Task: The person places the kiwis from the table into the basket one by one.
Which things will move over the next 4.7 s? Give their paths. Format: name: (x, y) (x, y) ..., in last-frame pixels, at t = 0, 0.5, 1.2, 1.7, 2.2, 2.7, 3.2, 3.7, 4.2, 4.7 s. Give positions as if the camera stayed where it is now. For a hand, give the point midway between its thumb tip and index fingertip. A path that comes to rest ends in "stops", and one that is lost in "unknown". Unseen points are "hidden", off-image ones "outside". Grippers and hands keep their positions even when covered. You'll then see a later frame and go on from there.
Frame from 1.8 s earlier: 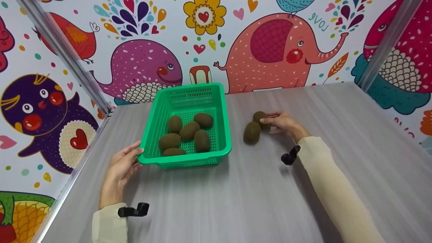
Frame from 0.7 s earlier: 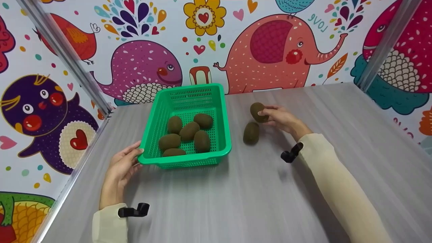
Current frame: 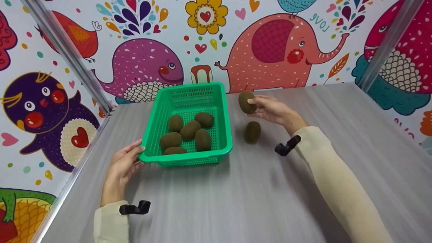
brown kiwi: (247, 103) (231, 100) (208, 113) (200, 123) (195, 131) (189, 141) stops
right hand: (248, 102) (233, 99) (208, 112) (199, 123) (196, 130) (197, 128) (213, 117) (233, 113) (247, 115) (260, 116)

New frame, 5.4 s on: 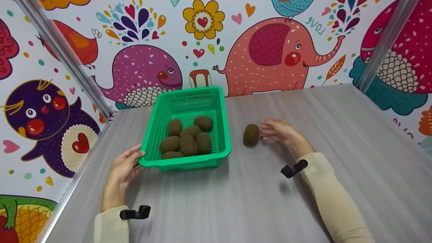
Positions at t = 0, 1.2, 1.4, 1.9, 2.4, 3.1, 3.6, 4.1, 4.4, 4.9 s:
brown kiwi: (251, 135) (250, 134) (249, 135) (245, 136) (244, 131) (243, 123) (241, 114) (234, 106) (227, 106) (213, 103)
right hand: (261, 125) (252, 133) (251, 133) (248, 133) (247, 129) (247, 120) (244, 112) (236, 104) (228, 104) (214, 102)

